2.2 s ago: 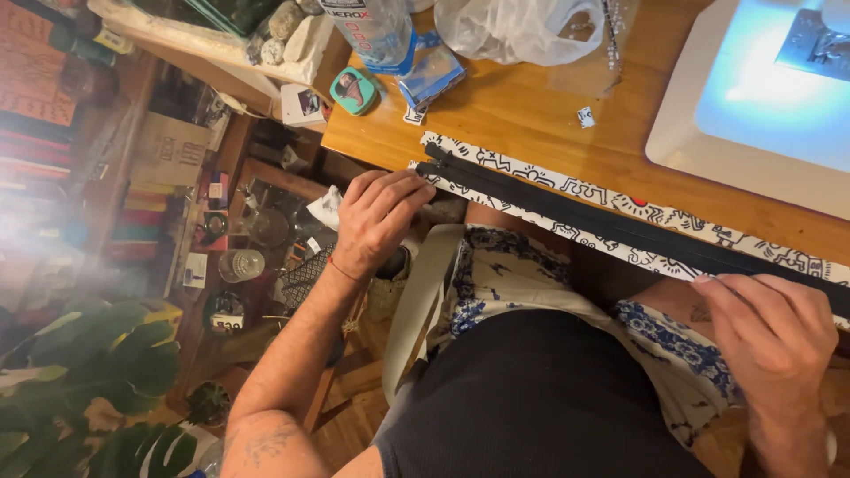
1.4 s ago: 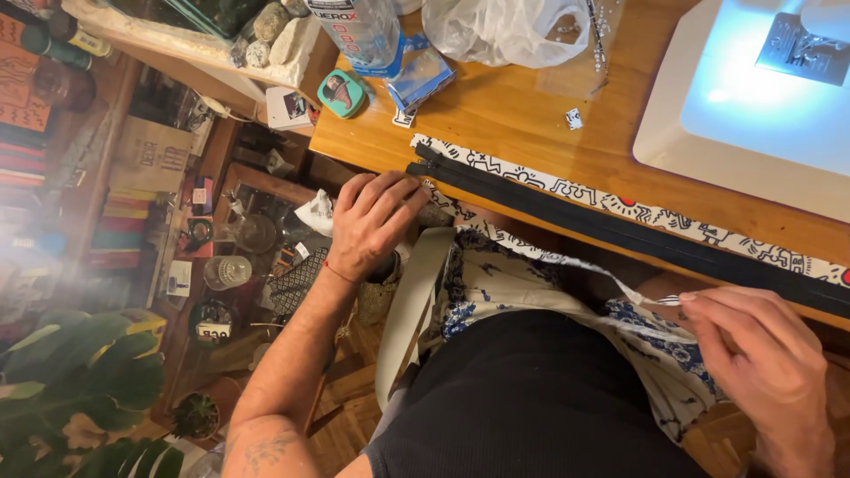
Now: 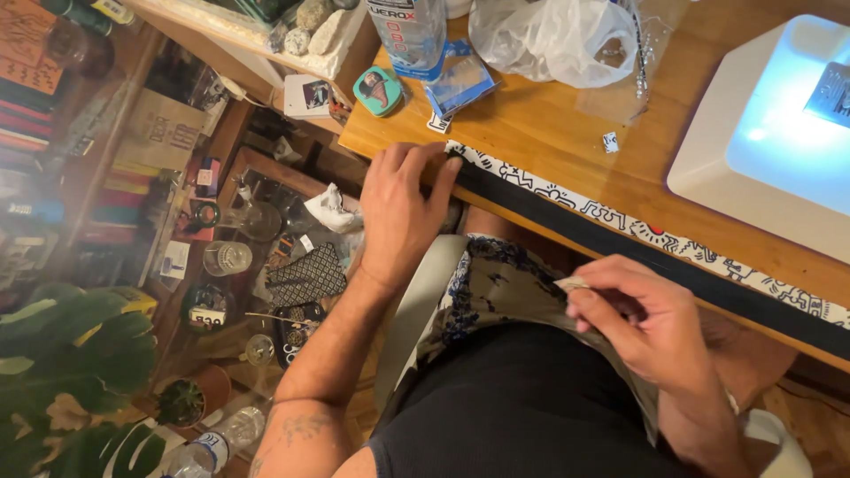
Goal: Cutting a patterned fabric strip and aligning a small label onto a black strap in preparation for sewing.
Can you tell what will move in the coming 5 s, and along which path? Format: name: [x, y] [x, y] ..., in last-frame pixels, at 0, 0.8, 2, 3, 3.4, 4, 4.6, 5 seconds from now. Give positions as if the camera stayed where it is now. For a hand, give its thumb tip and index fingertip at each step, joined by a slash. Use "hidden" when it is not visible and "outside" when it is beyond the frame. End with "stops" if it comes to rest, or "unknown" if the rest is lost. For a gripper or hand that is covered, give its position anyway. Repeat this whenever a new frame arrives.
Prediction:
black zipper strap: [637, 255] [653, 266] outside [569, 453] [567, 454] [562, 452] [563, 430] [571, 422]
patterned white fabric strip: [571, 284] [644, 289] outside outside outside outside outside outside
left hand: [463, 165]/[442, 163] [472, 177]/[447, 160] outside outside outside outside outside outside
right hand: [573, 295]/[563, 292] [687, 228]/[685, 233] outside outside outside outside outside outside

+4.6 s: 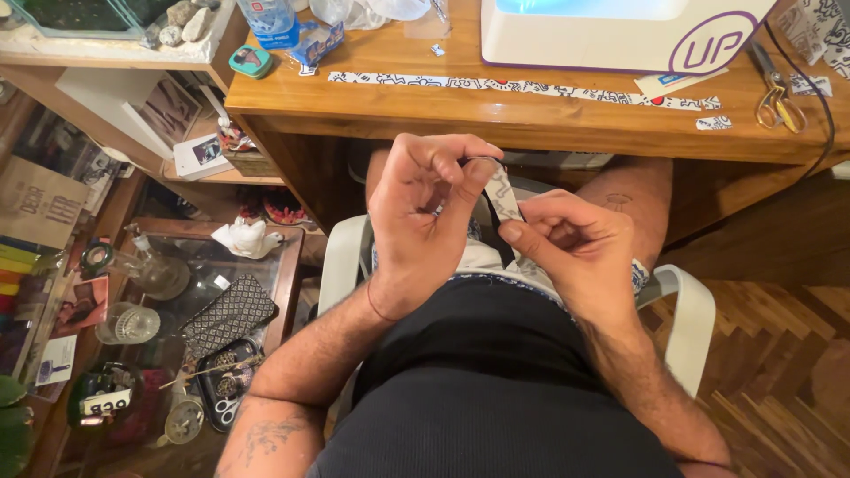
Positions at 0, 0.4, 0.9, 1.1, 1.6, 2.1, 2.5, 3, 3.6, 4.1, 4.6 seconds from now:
black zipper strap: [490, 230] [493, 216] [512, 174] [513, 150] [526, 95] [522, 91] [524, 89] [526, 85] [525, 72] [532, 54] [538, 27]
patterned white fabric strip: [503, 200] [504, 183] [519, 136] [522, 114] [544, 92] [543, 88] [541, 86] [545, 79] [541, 61] [544, 55] [551, 27]
left hand: [482, 166]/[449, 182] [482, 147]/[437, 162] [506, 88]/[458, 94] [508, 61]/[468, 66] [539, 32]/[509, 29] [536, 25]/[505, 12] [535, 20]/[508, 11] [543, 15]/[515, 8] outside outside outside
right hand: [503, 230]/[513, 215] [504, 216]/[512, 200] [516, 177]/[521, 159] [514, 159]/[523, 141] [531, 96]/[537, 92] [530, 92]/[538, 88] [532, 95]/[544, 81] [540, 81]/[546, 76] [540, 3]/outside outside outside

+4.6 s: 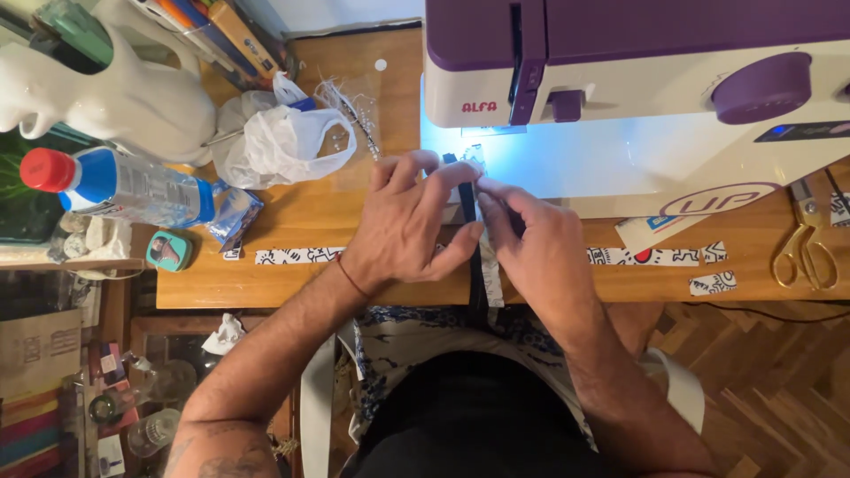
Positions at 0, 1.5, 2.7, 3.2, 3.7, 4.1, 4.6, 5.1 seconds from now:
black zipper strap: [475, 272] [471, 247] [463, 277] [463, 282] [461, 274] [459, 261] [464, 250] [466, 257]
patterned white fabric strip: [491, 272] [487, 244] [475, 276] [474, 279] [474, 275] [473, 262] [480, 251] [481, 255]
left hand: [480, 228]/[476, 174] [468, 247]/[474, 184] [472, 231]/[442, 197] [469, 237]/[441, 215] [465, 234]/[433, 182] [464, 183]/[431, 166] [473, 157]/[443, 150] [469, 178]/[429, 177]
right hand: [481, 197]/[473, 186] [503, 213]/[511, 207] [471, 252]/[485, 245] [466, 254]/[482, 251] [474, 247]/[482, 247] [475, 223]/[478, 221] [483, 203]/[482, 193] [477, 222]/[481, 213]

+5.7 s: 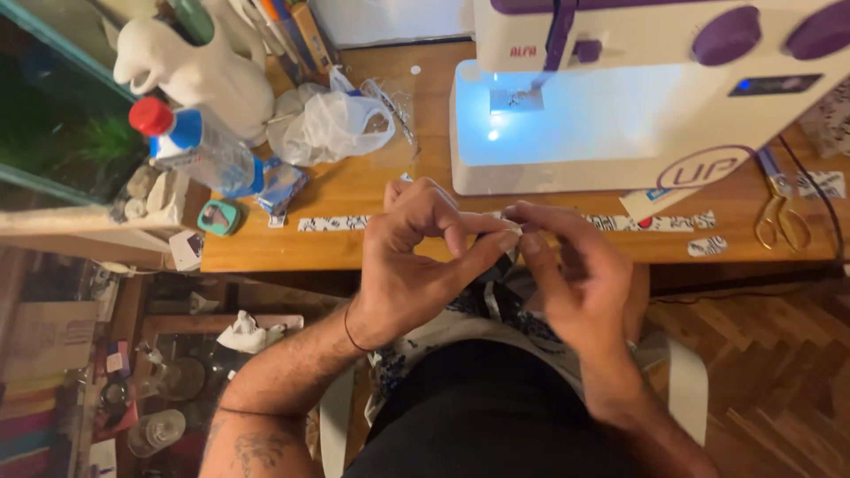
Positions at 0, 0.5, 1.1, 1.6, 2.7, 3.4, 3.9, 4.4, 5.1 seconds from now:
black zipper strap: [497, 279] outside outside outside outside outside outside outside outside
patterned white fabric strip: [510, 244] outside outside outside outside outside outside outside outside
left hand: [514, 236]/[461, 255] outside/[481, 475] outside outside outside outside/[522, 477] outside outside outside
right hand: [519, 240]/[519, 220] outside outside outside outside [578, 460]/[599, 464] [564, 469]/[581, 461] [564, 467]/[578, 452] [557, 463]/[568, 453]

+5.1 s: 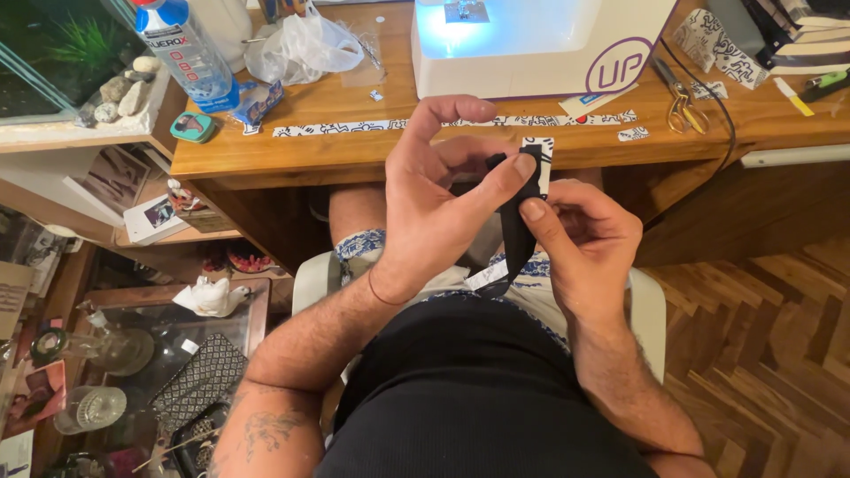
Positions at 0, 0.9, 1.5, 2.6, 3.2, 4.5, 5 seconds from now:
black zipper strap: [517, 236] [471, 155] [465, 90] [467, 69] [469, 65] [477, 61] [477, 57]
patterned white fabric strip: [489, 275] [483, 92] [469, 38] [470, 12] [468, 4] [477, 18] [478, 19]
left hand: [527, 160]/[490, 123] [471, 52]/[451, 47] [458, 20]/[451, 12] [469, 11]/[461, 3] [477, 22]/[464, 12] [477, 21]/[471, 8] [467, 19]/[468, 11]
right hand: [527, 205]/[535, 197] [477, 117]/[494, 98] [467, 60]/[463, 48] [471, 42]/[466, 27] [471, 42]/[466, 27] [479, 42]/[477, 26] [484, 35]/[476, 25]

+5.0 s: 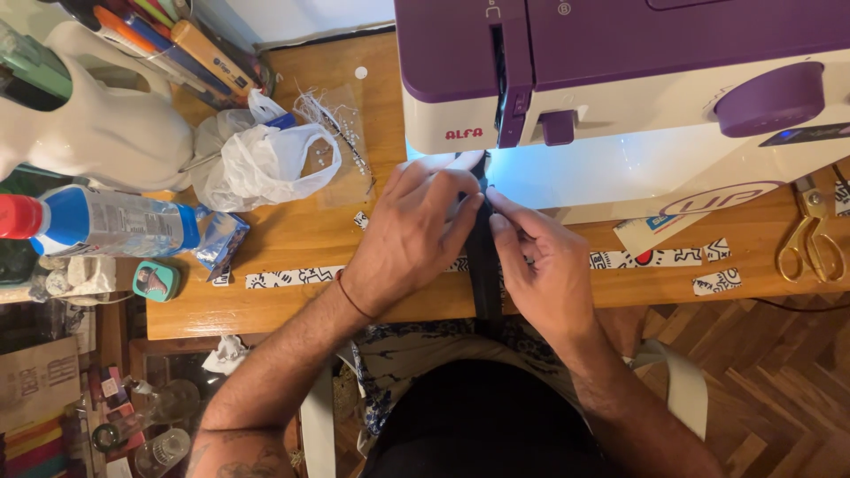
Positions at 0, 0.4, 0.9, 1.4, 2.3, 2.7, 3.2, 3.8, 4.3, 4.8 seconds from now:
black zipper strap: [483, 268] [481, 266] [482, 268] [481, 272] [467, 326] [472, 340] [458, 342] [460, 341] [462, 339] [462, 326]
patterned white fabric strip: [489, 193] [493, 199] [494, 204] [491, 204] [469, 263] [466, 279] [452, 293] [455, 289] [461, 284] [462, 266]
left hand: [471, 198]/[472, 189] [471, 200]/[465, 195] [479, 202]/[456, 191] [480, 202]/[443, 189] [470, 297]/[412, 289] [469, 321]/[416, 311] [448, 314]/[391, 315] [452, 312]/[395, 316] [458, 306]/[404, 316] [459, 286]/[406, 294]
right hand: [497, 218]/[485, 192] [495, 223]/[496, 185] [492, 217]/[489, 182] [483, 235]/[501, 211] [473, 320]/[483, 292] [470, 319]/[475, 311] [472, 324]/[466, 330] [476, 324]/[471, 325] [476, 300]/[472, 299] [481, 288]/[471, 292]

